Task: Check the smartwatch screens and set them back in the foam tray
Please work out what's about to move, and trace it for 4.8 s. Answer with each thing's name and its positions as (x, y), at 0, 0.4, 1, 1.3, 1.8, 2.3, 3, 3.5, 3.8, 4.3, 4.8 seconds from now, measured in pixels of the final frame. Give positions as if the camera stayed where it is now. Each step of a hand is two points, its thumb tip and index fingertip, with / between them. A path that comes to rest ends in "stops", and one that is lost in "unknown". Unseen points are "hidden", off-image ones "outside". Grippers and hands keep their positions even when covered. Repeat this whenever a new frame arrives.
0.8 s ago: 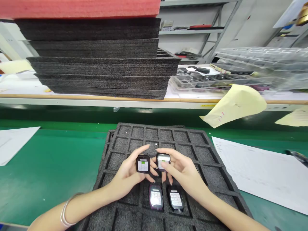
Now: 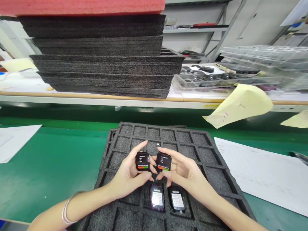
black smartwatch: (142, 161) (142, 162) (141, 163) (141, 162) (141, 163) (137, 166) (140, 169) stops
black smartwatch: (164, 162) (165, 164) (161, 165) (160, 166) (159, 173) (155, 171) stops
black smartwatch: (175, 169) (175, 169) (175, 169) (175, 169) (175, 169) (175, 169) (174, 172) (170, 164) (151, 153) (148, 162) (152, 164)
gold smartwatch: (197, 174) (197, 174) (197, 174) (197, 174) (197, 174) (198, 177) (198, 179) (198, 163) (177, 165) (176, 166) (179, 172)
left hand: (152, 173)/(147, 141) (151, 171)/(150, 151) (149, 173)/(149, 152) (151, 172)/(148, 146) (151, 177)/(148, 145) (138, 172)/(142, 158) (176, 181)/(175, 165) (174, 175)/(173, 161) (159, 169)/(154, 150) (151, 175)/(158, 152) (159, 163)/(160, 153)
right hand: (162, 170)/(157, 147) (165, 160)/(157, 150) (163, 176)/(155, 152) (157, 176)/(153, 151) (154, 174)/(147, 163) (185, 173)/(176, 166) (195, 186)/(191, 171) (190, 169)/(185, 147) (169, 174)/(167, 153) (172, 167)/(166, 153) (177, 163)/(168, 157)

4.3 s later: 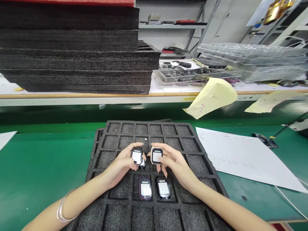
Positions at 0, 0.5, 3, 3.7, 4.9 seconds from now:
black smartwatch: (137, 155) (139, 157) hidden (120, 145) (142, 157)
gold smartwatch: (157, 155) (158, 160) hidden (164, 152) (166, 155)
left hand: (137, 167)/(144, 145) (144, 155)/(146, 145) unknown

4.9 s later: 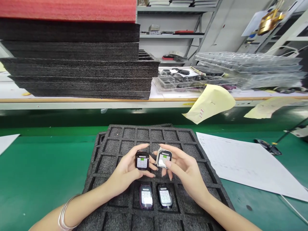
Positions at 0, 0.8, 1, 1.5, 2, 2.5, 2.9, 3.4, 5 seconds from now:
black smartwatch: (142, 160) (140, 158) (141, 158) (140, 157) (139, 160) (139, 157) (140, 157) (151, 165) (160, 166)
gold smartwatch: (164, 158) (164, 159) (164, 159) (163, 160) (163, 163) (161, 161) (161, 161) (173, 163) (182, 168)
left hand: (148, 169)/(150, 145) (143, 161)/(147, 142) (149, 169)/(146, 141) (149, 165)/(146, 140) (147, 158)/(147, 147) (149, 169)/(144, 140) (151, 168)/(145, 140) (156, 177)/(156, 154) unknown
right hand: (162, 159)/(159, 145) (165, 164)/(161, 145) (166, 165)/(160, 145) (167, 164)/(161, 145) (166, 159)/(157, 150) (158, 169)/(155, 149) (160, 171)/(156, 148) (174, 171)/(167, 154) unknown

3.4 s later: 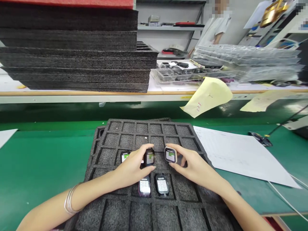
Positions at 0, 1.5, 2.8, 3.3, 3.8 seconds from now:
black smartwatch: (150, 157) (158, 158) stops
gold smartwatch: (170, 155) (179, 159) stops

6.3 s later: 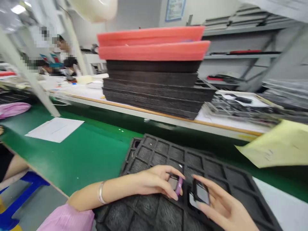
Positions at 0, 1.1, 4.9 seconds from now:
purple smartwatch: (176, 184) (158, 194) (132, 177)
black smartwatch: (201, 193) (185, 205) (195, 182)
left hand: (179, 205)/(184, 178) (175, 184)/(181, 188) (165, 197)/(166, 165)
right hand: (198, 196)/(193, 178) (202, 190)/(191, 185) (204, 190)/(204, 168)

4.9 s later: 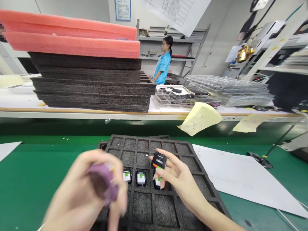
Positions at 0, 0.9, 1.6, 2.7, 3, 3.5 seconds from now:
purple smartwatch: (103, 182) (139, 168) (139, 170) (138, 169) (140, 170) (137, 171)
black smartwatch: (159, 160) (157, 165) (158, 168) (159, 169) (160, 172) (158, 175)
left hand: (113, 192)/(117, 159) (146, 177)/(147, 155) (146, 180)/(147, 156) (144, 179)/(146, 153) (147, 177)/(147, 153) (144, 170)/(147, 156)
right hand: (156, 166)/(156, 147) (156, 173)/(154, 153) (159, 175)/(156, 155) (156, 176)/(155, 156) (163, 169)/(156, 159) (160, 180)/(154, 161)

